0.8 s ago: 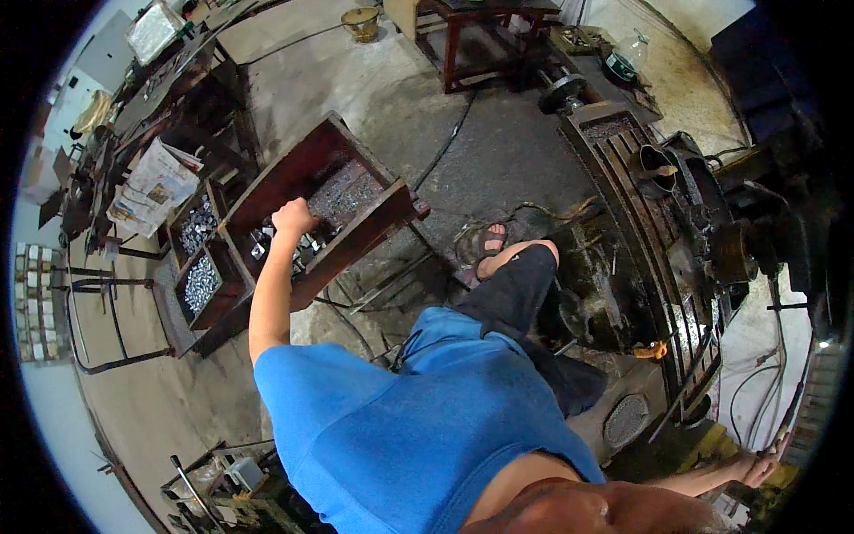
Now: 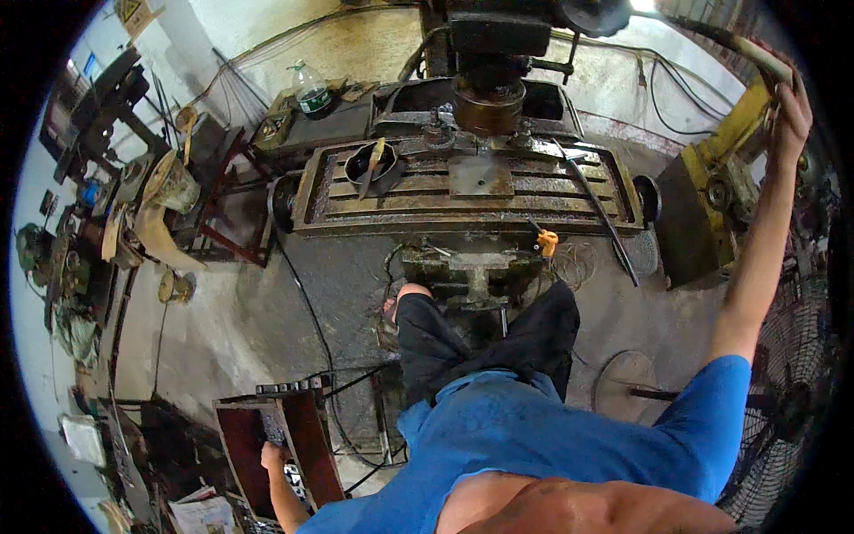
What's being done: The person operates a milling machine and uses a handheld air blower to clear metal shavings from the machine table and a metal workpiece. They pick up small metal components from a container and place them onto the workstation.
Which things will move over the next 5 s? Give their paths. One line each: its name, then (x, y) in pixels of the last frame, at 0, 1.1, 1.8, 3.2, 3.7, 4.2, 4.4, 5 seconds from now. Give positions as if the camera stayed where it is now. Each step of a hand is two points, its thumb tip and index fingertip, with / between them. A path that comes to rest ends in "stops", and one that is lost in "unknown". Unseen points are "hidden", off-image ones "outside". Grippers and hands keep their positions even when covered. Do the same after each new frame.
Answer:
yellow air blow gun: (547, 240) (519, 209) (409, 333) (504, 195) (556, 204) (546, 242) stops
long machine feed lever: (727, 40) (647, 11) (647, 11) (647, 11) (647, 11) (647, 11) (647, 11) (730, 23)
small metal workpiece: hidden (221, 395) (289, 327) (342, 288) (444, 172) (474, 165) (482, 151) (478, 148)
left hand: (283, 452)/(275, 449) (217, 391)/(219, 386) (285, 332)/(283, 323) (332, 278)/(340, 287) (459, 175)/(450, 177) (473, 173)/(473, 161) (481, 162)/(480, 151) (483, 156)/(465, 153)

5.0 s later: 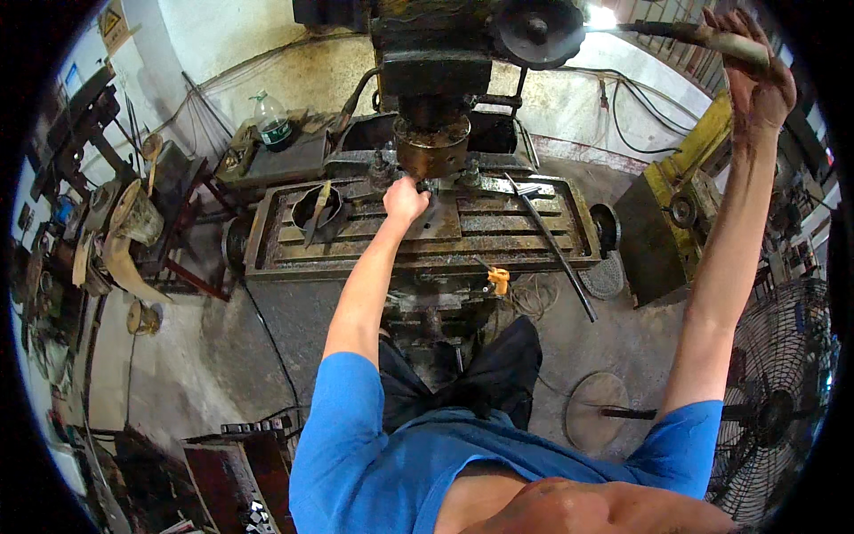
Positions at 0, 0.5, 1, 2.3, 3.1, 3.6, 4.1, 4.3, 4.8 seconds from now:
long machine feed lever: (694, 33) (658, 105) (641, 128) (629, 143) (646, 115) (672, 103) (723, 59) hidden hidden
left hand: (429, 195)/(411, 193) (425, 196)/(409, 196) (426, 198)/(410, 197) (259, 462)/(257, 461) (269, 490)/(265, 490) (267, 481)/(261, 471) (263, 495)/(257, 487) (266, 496)/(260, 490) (257, 487)/(252, 481)
right hand: (762, 61)/(744, 25) (721, 183)/(715, 169) (693, 216)/(687, 207) (654, 203)/(651, 203) (687, 160)/(679, 141) (741, 143)/(722, 126) (756, 115)/(757, 94) (631, 262)/(633, 236) (488, 294)/(490, 286)

